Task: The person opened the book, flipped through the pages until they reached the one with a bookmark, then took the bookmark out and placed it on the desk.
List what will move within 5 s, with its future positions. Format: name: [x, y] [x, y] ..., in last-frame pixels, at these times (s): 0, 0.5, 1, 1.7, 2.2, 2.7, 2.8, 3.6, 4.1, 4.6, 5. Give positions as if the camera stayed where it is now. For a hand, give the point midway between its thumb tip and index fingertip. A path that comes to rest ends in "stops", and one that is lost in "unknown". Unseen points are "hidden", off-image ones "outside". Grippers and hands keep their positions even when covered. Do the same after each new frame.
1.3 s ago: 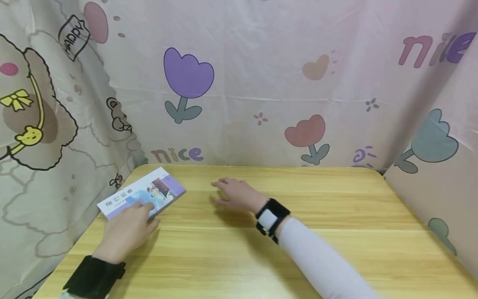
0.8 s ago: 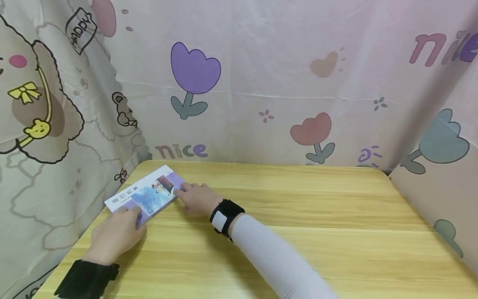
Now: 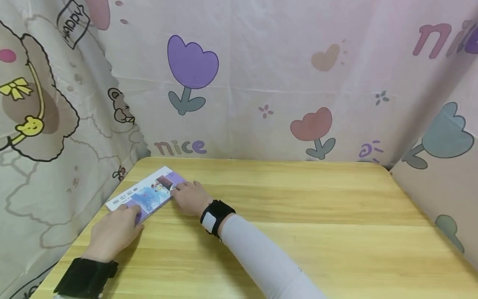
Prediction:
purple and white paperback book: [147, 198] [155, 195] [180, 193] [213, 198] [231, 202] [242, 206] [244, 206] [253, 214] [254, 215] [257, 217] [261, 218]
left hand: [132, 223] [137, 218] [156, 213] [182, 214] [198, 212] [209, 210] [210, 210] [221, 211] [214, 213] [221, 214] [229, 221]
right hand: [168, 200] [177, 201] [197, 205] [226, 222] [241, 230] [247, 237] [247, 240] [251, 239] [271, 217] [276, 228] [276, 236]

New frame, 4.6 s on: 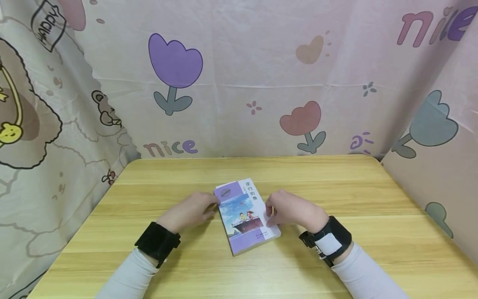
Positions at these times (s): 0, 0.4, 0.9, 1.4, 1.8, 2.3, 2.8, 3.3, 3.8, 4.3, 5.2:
purple and white paperback book: [246, 215] [250, 216] [254, 219] [258, 219] [263, 215] stops
left hand: [211, 214] [219, 220] [231, 233] [235, 233] [240, 233] [246, 241] [248, 239] [247, 235] [245, 232] [243, 224] [237, 203]
right hand: [266, 225] [266, 233] [268, 233] [274, 225] [279, 216] [280, 218] [283, 218] [283, 216] [287, 213] [278, 205] [253, 202]

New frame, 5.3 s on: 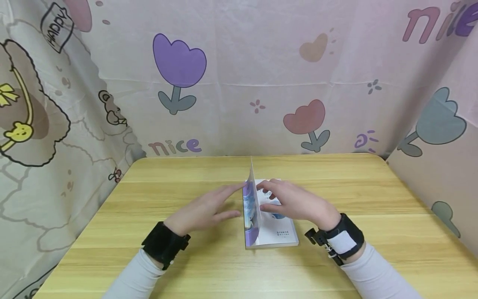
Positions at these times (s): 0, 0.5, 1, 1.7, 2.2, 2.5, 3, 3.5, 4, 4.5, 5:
purple and white paperback book: [268, 212] [267, 211] [260, 211] [254, 210] stops
left hand: [239, 200] [231, 190] [225, 183] [222, 192] [220, 196] [220, 195] [218, 196] [218, 197] [219, 201] [220, 204] [220, 206]
right hand: [254, 201] [247, 207] [241, 214] [239, 221] [239, 224] [238, 226] [237, 230] [237, 231] [242, 222] [274, 190] [281, 190]

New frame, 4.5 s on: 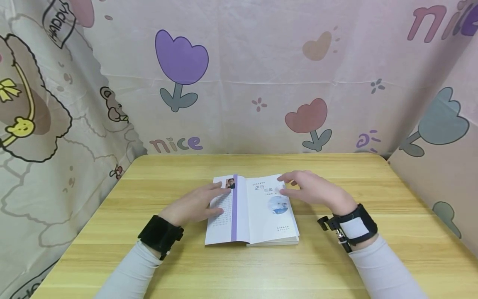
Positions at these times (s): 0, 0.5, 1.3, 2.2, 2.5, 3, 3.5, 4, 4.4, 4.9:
right hand: [275, 188] [282, 189] [282, 195] [283, 196] [283, 196] [284, 196] [284, 196] [284, 192] [282, 189] [279, 183]

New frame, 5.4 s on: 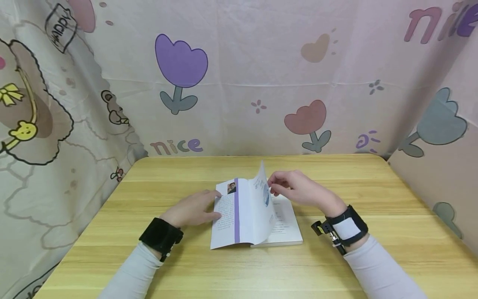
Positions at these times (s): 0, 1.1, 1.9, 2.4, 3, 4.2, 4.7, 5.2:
left hand: [216, 208] [214, 209] [211, 209] [209, 206] [205, 197] [224, 209] [225, 212] unknown
right hand: [266, 189] [249, 211] [242, 221] [240, 226] [239, 230] [243, 221] [264, 204] [281, 206]

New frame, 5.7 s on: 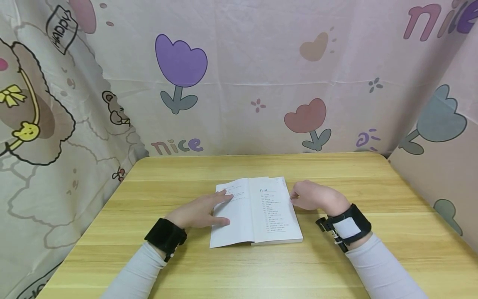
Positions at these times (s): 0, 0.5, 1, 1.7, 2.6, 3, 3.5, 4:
right hand: [292, 205] [291, 208] [286, 202] [288, 200] [282, 196] [281, 192] [279, 185] [277, 186]

